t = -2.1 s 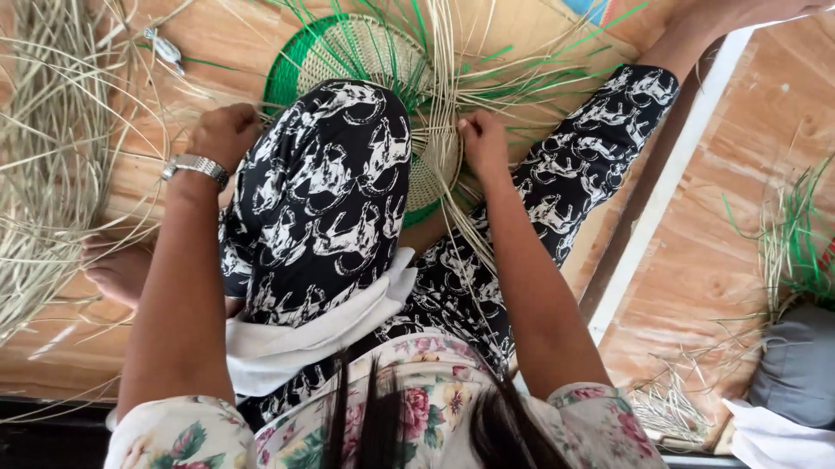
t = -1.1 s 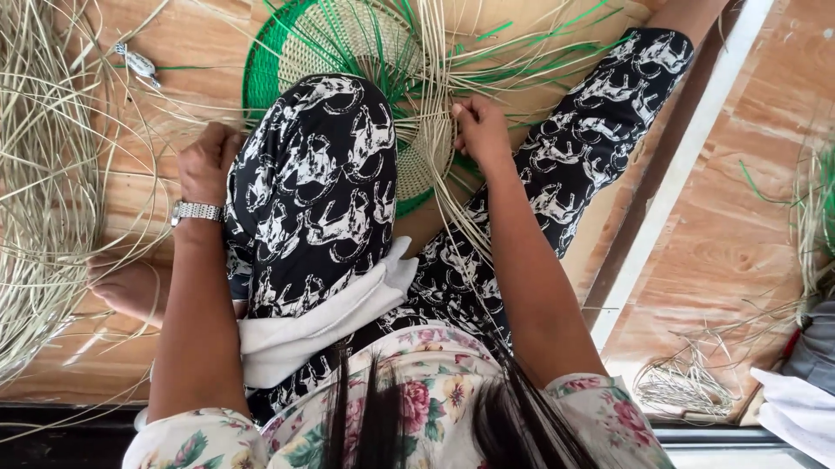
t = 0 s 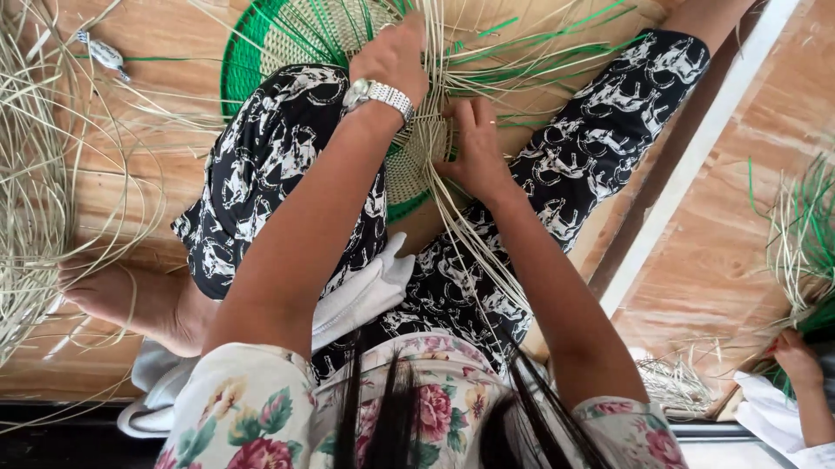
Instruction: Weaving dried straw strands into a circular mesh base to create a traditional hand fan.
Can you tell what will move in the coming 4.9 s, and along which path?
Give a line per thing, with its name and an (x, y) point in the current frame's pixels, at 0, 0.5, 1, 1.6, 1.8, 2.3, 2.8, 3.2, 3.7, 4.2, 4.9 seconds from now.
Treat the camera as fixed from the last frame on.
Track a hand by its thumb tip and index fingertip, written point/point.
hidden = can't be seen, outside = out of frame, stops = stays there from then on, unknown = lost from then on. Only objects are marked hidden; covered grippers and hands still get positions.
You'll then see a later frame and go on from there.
left hand: (404, 66)/(411, 43) (425, 71)/(414, 73) (412, 67)/(409, 65) (404, 90)/(409, 88) (407, 96)/(411, 97) (392, 125)/(404, 107) (395, 125)/(404, 111) (399, 123)/(413, 112) (408, 105)/(411, 115) (399, 120)/(407, 108) (424, 100)/(430, 112)
right hand: (436, 170)/(445, 119) (410, 128)/(421, 113) (417, 111)/(417, 105) (404, 147)/(404, 143) (406, 154)/(407, 146) (434, 91)/(431, 91) (426, 136)/(423, 127) (436, 95)/(444, 84) (429, 124)/(426, 124) (439, 102)/(441, 99) (444, 99)/(447, 92)

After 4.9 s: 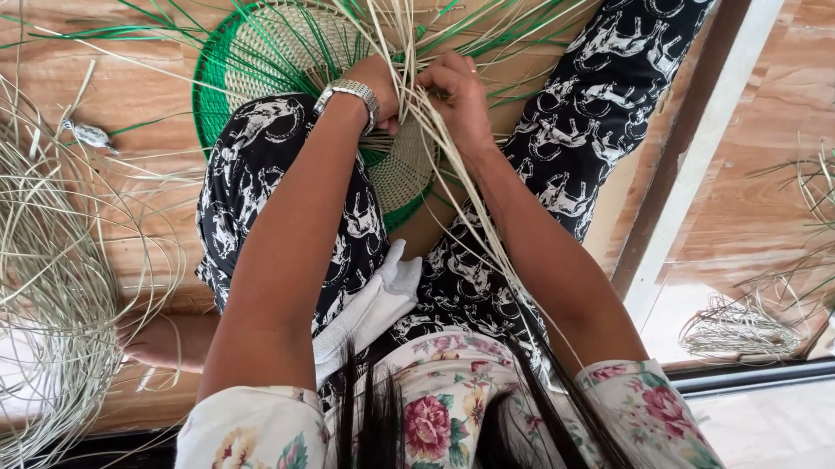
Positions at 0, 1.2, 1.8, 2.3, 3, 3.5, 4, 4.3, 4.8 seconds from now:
left hand: (394, 101)/(402, 114) (377, 121)/(392, 122) (397, 109)/(398, 129) (389, 112)/(398, 120) (393, 119)/(388, 105) (394, 117)/(401, 121) (401, 104)/(404, 114) (399, 101)/(402, 114) (399, 122)/(406, 110)
right hand: (413, 97)/(413, 90) (410, 101)/(416, 101) (415, 90)/(418, 85) (409, 113)/(418, 105) (418, 100)/(417, 91) (418, 108)/(418, 111) (420, 143)/(423, 98) (418, 115)/(422, 117) (410, 105)/(415, 106)

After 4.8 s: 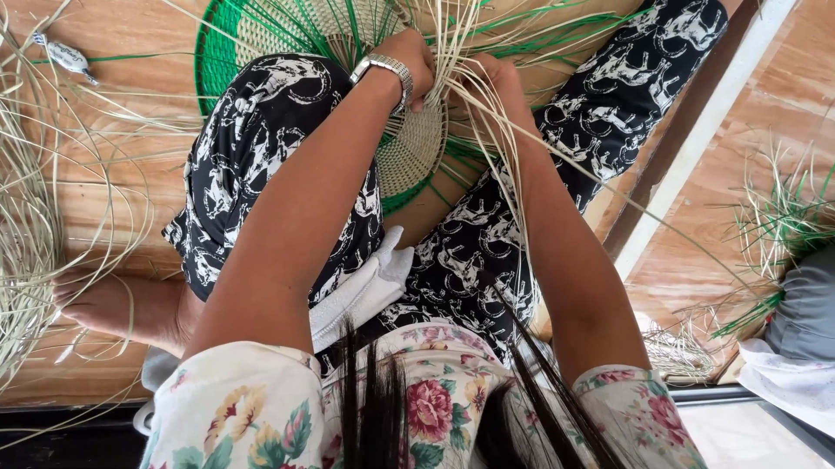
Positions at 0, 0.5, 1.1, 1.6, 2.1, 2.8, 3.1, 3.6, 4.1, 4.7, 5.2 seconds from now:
partly woven straw fan: (420, 122) (416, 125) (415, 125) (429, 133) (430, 128) (415, 142) (423, 147) (422, 133) (419, 134) (426, 142) (423, 129)
left hand: (415, 105)/(424, 94) (419, 112)/(425, 93) (413, 88)/(420, 90) (438, 71)/(435, 75) (446, 26)/(451, 20) outside (441, 84)/(467, 87) (407, 101)/(408, 110) (393, 79)/(396, 107) (399, 109)/(400, 121) (182, 130)/(170, 118)
right hand: (439, 87)/(444, 88) (462, 74)/(467, 76) (445, 80)/(448, 88) (465, 94)/(460, 89) (433, 99)/(446, 104) (545, 365)/(525, 349) (643, 345)/(644, 353) (462, 105)/(461, 95) (454, 98)/(452, 97) (462, 93)/(457, 94) (475, 98)/(470, 102)

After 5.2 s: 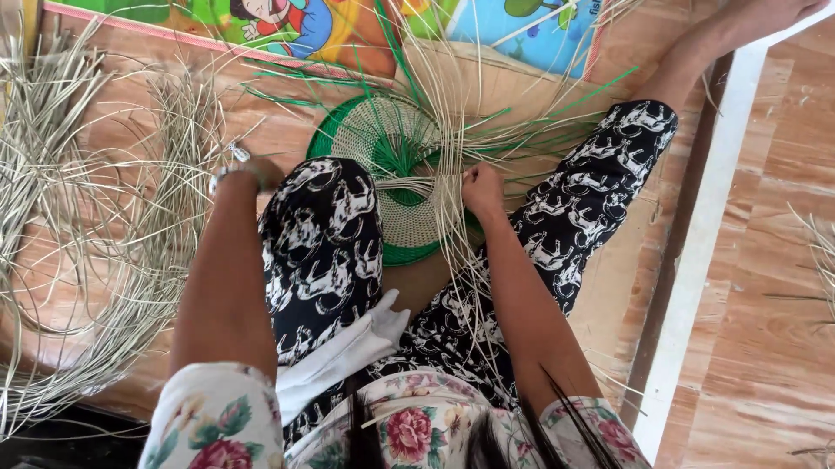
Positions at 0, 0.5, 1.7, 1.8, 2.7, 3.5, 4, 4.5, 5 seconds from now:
left hand: (274, 182)/(271, 180) (287, 200)/(287, 199) (272, 182)/(281, 187) (295, 168)/(304, 175) (441, 172)/(448, 173) (437, 154)/(428, 157) (438, 147)/(427, 154) (437, 163)/(431, 164) (446, 172)/(449, 171)
right hand: (470, 172)/(469, 177) (463, 170)/(464, 173) (464, 185)/(463, 166) (454, 179)/(452, 162) (465, 171)/(468, 170) (453, 164)/(453, 169) (459, 169)/(451, 170) stops

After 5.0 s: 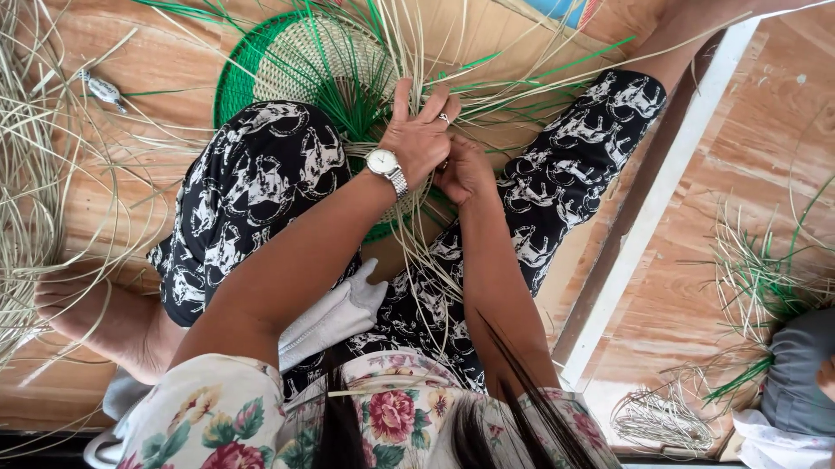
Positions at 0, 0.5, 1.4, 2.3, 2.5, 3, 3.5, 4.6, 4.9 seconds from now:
partly woven straw fan: (412, 169) (409, 168) (402, 167) (392, 167) (391, 167) (380, 150) (407, 167) stops
left hand: (430, 147)/(432, 145) (427, 141)/(424, 141) (501, 116)/(475, 132) (461, 60)/(433, 79) (434, 63)/(476, 27) (720, 36)/(771, 2) (423, 137)/(413, 138) (416, 136)/(416, 141) (432, 136)/(422, 133)
right hand: (435, 142)/(439, 136) (437, 137)/(434, 135) (443, 138)/(444, 126) (425, 142)/(432, 140) (426, 142)/(432, 142) (419, 138)/(418, 129) (439, 143)/(431, 136) (441, 138)/(435, 135) (440, 135)/(436, 132)

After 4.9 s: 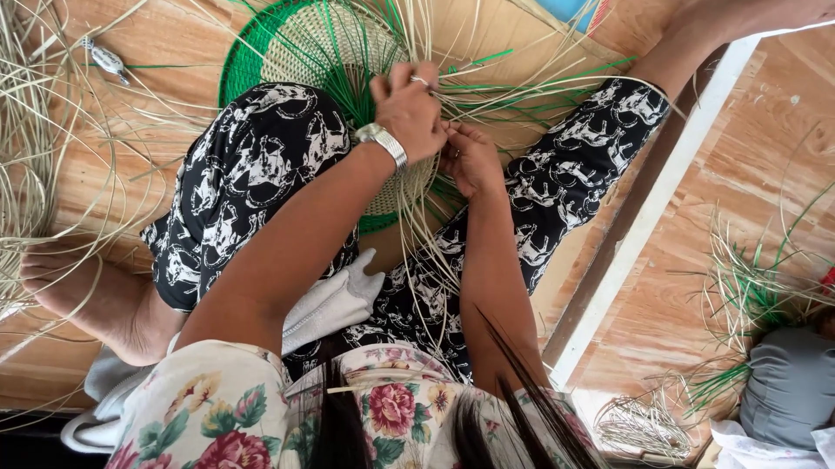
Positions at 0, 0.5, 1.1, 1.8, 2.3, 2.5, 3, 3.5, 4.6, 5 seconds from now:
partly woven straw fan: (412, 164) (408, 153) (406, 143) (409, 160) (412, 161) (412, 157) (405, 153) (406, 149) stops
left hand: (438, 129)/(428, 127) (516, 72)/(478, 72) (669, 46)/(648, 76) (426, 105)/(415, 117) (435, 128)/(435, 122) (446, 120)/(435, 128) (364, 21)/(365, 32) (297, 97)/(299, 111) (171, 98)/(182, 104) (396, 92)/(401, 97)

